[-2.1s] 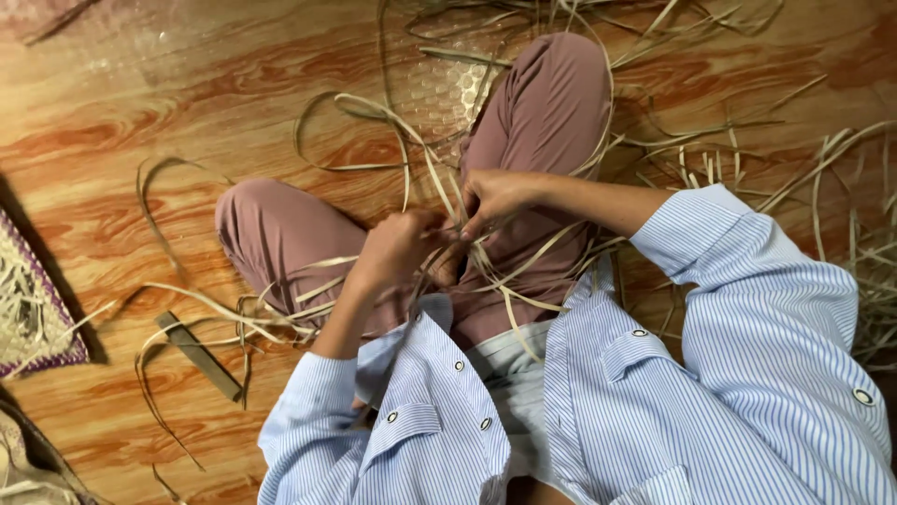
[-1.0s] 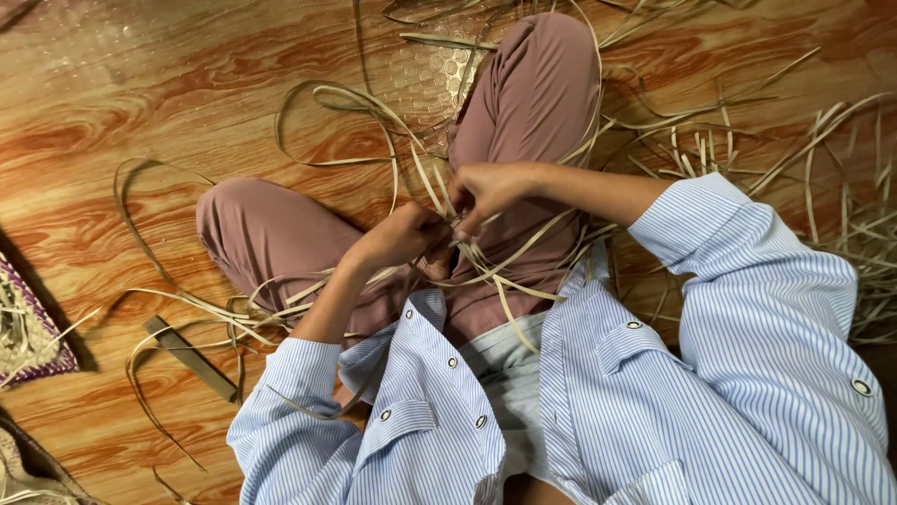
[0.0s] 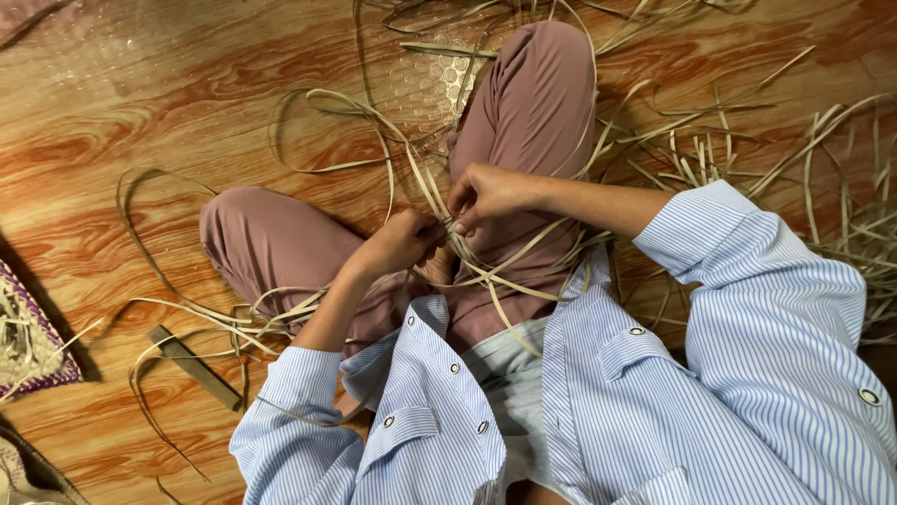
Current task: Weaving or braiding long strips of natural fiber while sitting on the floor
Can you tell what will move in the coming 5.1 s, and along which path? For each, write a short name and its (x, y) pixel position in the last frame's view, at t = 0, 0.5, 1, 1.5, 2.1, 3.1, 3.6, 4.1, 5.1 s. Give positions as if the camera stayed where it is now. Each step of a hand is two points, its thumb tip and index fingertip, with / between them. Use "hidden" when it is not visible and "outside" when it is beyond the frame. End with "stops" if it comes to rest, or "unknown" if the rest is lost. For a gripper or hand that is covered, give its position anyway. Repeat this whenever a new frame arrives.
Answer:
partly woven bunch of pale fiber strips: (450, 227) (450, 228) (448, 232) (448, 235) (446, 237) (430, 230) (429, 228) (430, 242) (438, 237)
left hand: (437, 234)/(433, 247) (443, 224)/(434, 248) (431, 248)/(436, 250) (426, 251)/(431, 250) (439, 255)/(435, 254) (435, 242)/(430, 224) (435, 235)/(431, 243) (430, 243)/(434, 249) (442, 249)/(434, 263)
right hand: (461, 231)/(453, 217) (459, 234)/(457, 226) (460, 237)/(457, 229) (458, 239)/(457, 230) (454, 237)/(451, 227) (444, 235)/(419, 186) (442, 241)/(439, 237) (429, 263)/(423, 256) (722, 41)/(729, 1)

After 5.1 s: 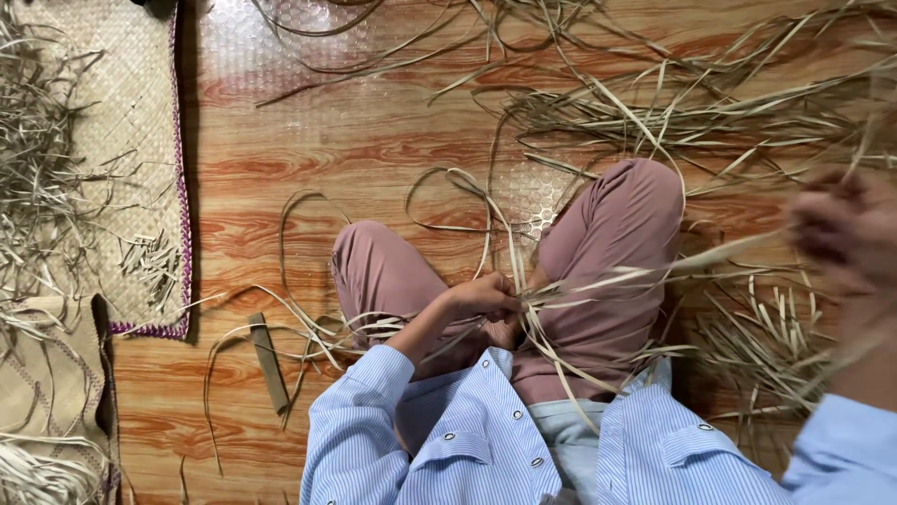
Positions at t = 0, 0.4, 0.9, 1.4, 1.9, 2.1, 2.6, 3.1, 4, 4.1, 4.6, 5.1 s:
partly woven bunch of pale fiber strips: (524, 302) (538, 295) (535, 289) (536, 287) (537, 287) (540, 287) (543, 289) stops
left hand: (524, 312)/(513, 321) (534, 304)/(525, 305) (540, 294)/(527, 303) (542, 295)/(526, 303) (545, 296)/(528, 303) (545, 291)/(528, 305) (540, 285)/(524, 300) (538, 291)/(520, 306) (544, 299)/(527, 309) (543, 301)/(526, 310) (546, 294)/(531, 311) (545, 290)/(535, 308)
right hand: (800, 209)/(808, 184) outside (538, 287)/(540, 280) (542, 284)/(546, 285) (537, 290)/(539, 262) (540, 287)/(541, 256) (552, 296)/(548, 294) (560, 304)/(554, 306) (547, 292)/(543, 286) (545, 289)/(541, 282) (553, 287)/(558, 273) (560, 299)/(561, 305)

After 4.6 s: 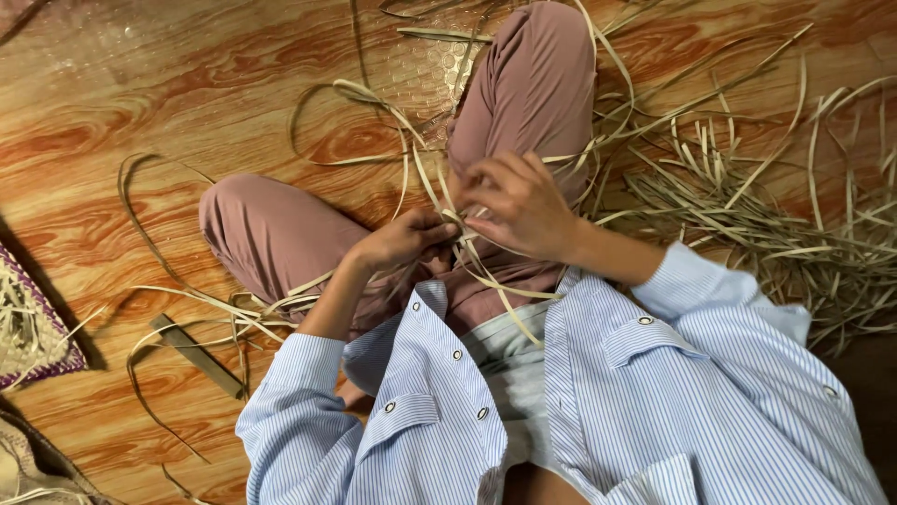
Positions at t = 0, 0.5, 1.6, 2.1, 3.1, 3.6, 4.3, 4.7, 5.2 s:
partly woven bunch of pale fiber strips: (457, 224) (456, 226) (440, 214) (435, 210) (439, 203) (437, 200) (430, 191) stops
left hand: (457, 228)/(447, 254) (455, 225)/(449, 249) (439, 233)/(432, 235) (435, 223)/(431, 200) (426, 202)/(425, 190) (435, 213)/(424, 186) (436, 200)/(416, 187) (425, 192)/(408, 184) (426, 190)/(409, 174)
right hand: (463, 216)/(464, 197) (476, 227)/(479, 232) (435, 198)/(441, 200) (426, 194)/(432, 195) (431, 194)/(435, 189) (429, 193)/(432, 185) (427, 189)/(435, 178) (429, 186)/(435, 180) (432, 182)/(438, 178)

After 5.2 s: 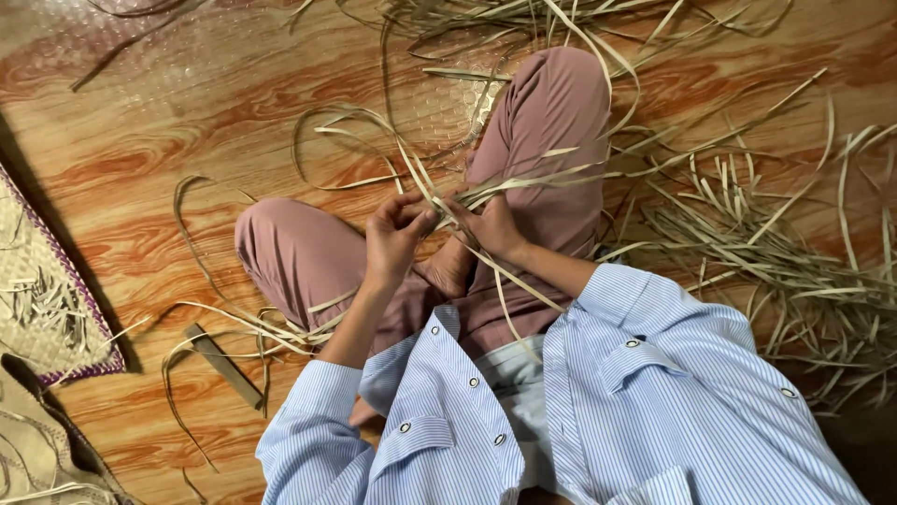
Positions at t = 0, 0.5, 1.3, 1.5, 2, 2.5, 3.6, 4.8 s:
left hand: (438, 213)/(422, 197) (439, 214)/(428, 202) (440, 208)/(436, 202) (442, 208)/(432, 199) (435, 205)/(444, 215) (439, 210)/(445, 217) (436, 212)/(438, 222) (442, 226)/(439, 239)
right hand: (444, 205)/(450, 202) (444, 206)/(450, 197) (444, 204)/(453, 198) (444, 198)/(454, 198) (435, 204)/(443, 203) (431, 210)/(439, 207) (446, 215)/(457, 209) (434, 217)/(447, 224)

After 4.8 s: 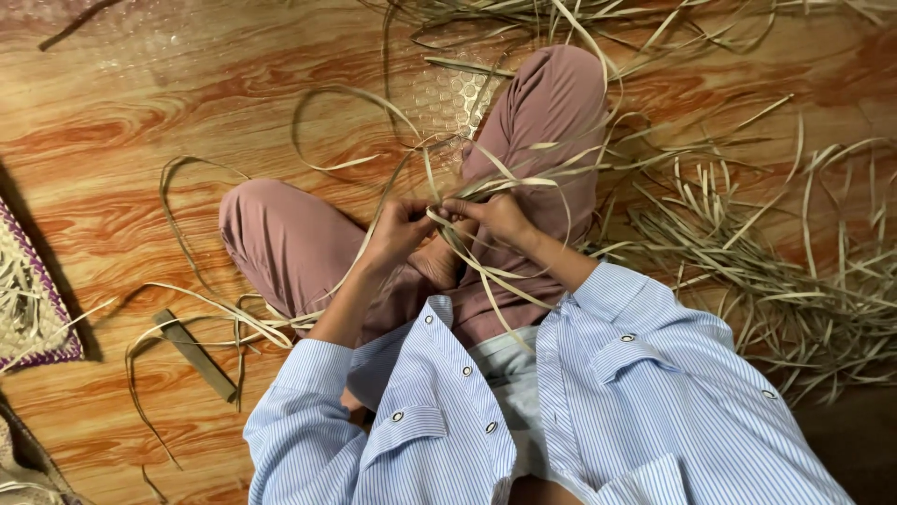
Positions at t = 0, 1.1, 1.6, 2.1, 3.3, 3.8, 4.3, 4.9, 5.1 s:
partly woven bunch of pale fiber strips: (440, 213) (443, 220) (444, 208) (452, 214) (452, 219) (421, 204) (462, 215) stops
left hand: (446, 216)/(442, 229) (445, 227)/(442, 237) (443, 218)/(443, 223) (452, 219)/(452, 226) (453, 219)/(436, 234) (435, 196)/(431, 212) (466, 216)/(455, 230) (469, 225)/(453, 240) (469, 224)/(455, 238)
right hand: (439, 207)/(451, 215) (520, 173)/(527, 112) (676, 231)/(697, 226) (505, 231)/(500, 195) (396, 109)/(409, 110) (617, 213)/(614, 228) (580, 242)/(573, 232) (462, 214)/(465, 202) (465, 216)/(468, 205)

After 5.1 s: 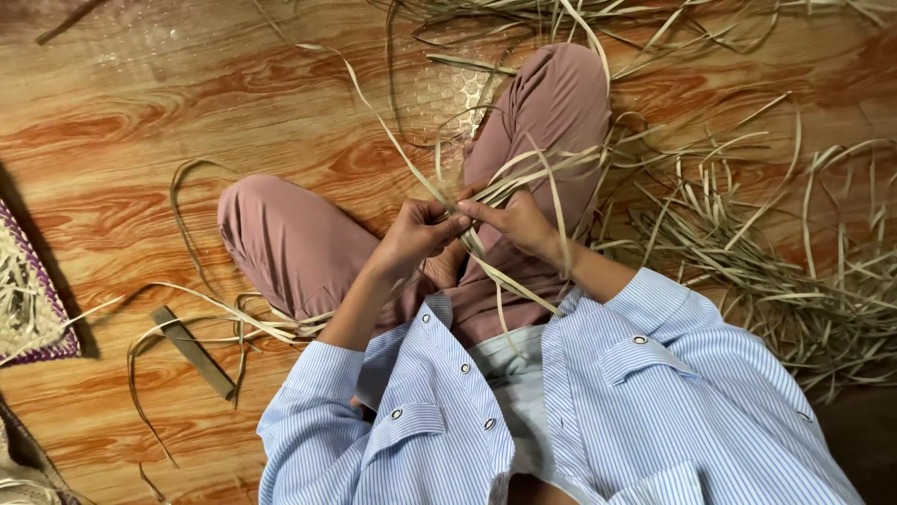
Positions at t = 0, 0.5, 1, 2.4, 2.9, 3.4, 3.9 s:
left hand: (470, 218)/(456, 233) (470, 225)/(455, 238) (464, 224)/(456, 236) (460, 216)/(453, 233) (456, 206)/(453, 230) stops
right hand: (466, 210)/(469, 200) (462, 215)/(457, 201) (452, 225)/(454, 208) (457, 231)/(463, 233) (467, 233)/(467, 232) (458, 230)/(464, 233) (462, 216)/(470, 215)

